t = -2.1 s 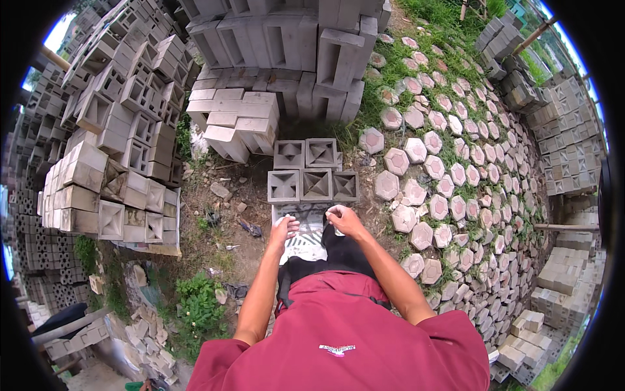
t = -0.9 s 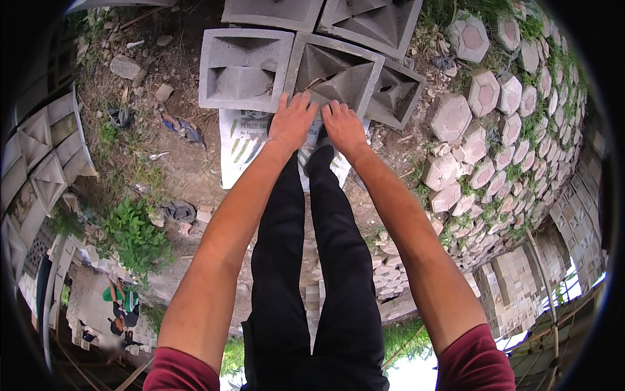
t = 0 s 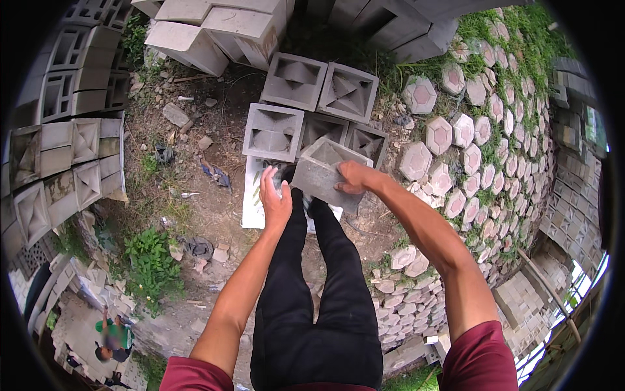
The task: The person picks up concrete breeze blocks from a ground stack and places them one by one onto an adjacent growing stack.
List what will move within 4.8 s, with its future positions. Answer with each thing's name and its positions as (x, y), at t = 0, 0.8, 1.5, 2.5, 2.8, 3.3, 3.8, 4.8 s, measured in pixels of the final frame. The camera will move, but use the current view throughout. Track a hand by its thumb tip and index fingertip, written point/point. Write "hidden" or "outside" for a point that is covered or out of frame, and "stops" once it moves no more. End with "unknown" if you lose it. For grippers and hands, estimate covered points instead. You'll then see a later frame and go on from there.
square concrete breeze block with star pattern: (331, 171) (439, 340) outside outside outside outside outside outside
left hand: (285, 183)/(276, 169) (439, 293)/(447, 296) (422, 378)/(413, 371) outside outside outside outside outside
right hand: (338, 188)/(342, 175) (470, 349)/(454, 326) outside/(379, 385) outside outside outside outside outside

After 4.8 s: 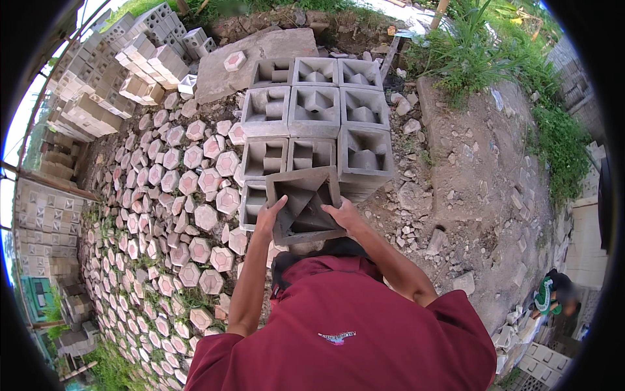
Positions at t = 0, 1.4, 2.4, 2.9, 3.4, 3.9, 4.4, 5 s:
square concrete breeze block with star pattern: (306, 204) (296, 168) (311, 153) stops
left hand: (284, 198)/(285, 199) (278, 184)/(278, 185) (289, 157)/(288, 159) (296, 149)/(287, 156) (296, 146)/(290, 153) (268, 175)/(283, 173) (280, 168)/(286, 166) (289, 168)/(290, 163)
right hand: (324, 204)/(327, 198) (305, 192)/(306, 198) (307, 176)/(307, 185) (310, 177)/(311, 186) (312, 174)/(313, 187) (321, 191)/(321, 196) (303, 179)/(304, 167) (305, 182)/(308, 172)

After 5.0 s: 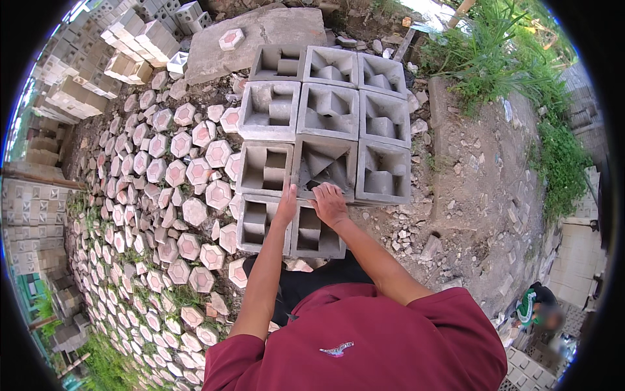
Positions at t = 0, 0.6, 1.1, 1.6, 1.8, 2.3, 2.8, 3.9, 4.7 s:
left hand: (293, 185)/(293, 175) (291, 229)/(282, 219) (303, 275)/(303, 266) (341, 374)/(339, 369) (357, 384)/(354, 380) (354, 390)/(351, 386) outside outside outside
right hand: (311, 201)/(315, 190) (332, 222)/(332, 217) (329, 257)/(326, 252) (333, 359)/(333, 353) (340, 373)/(340, 368) outside outside outside outside

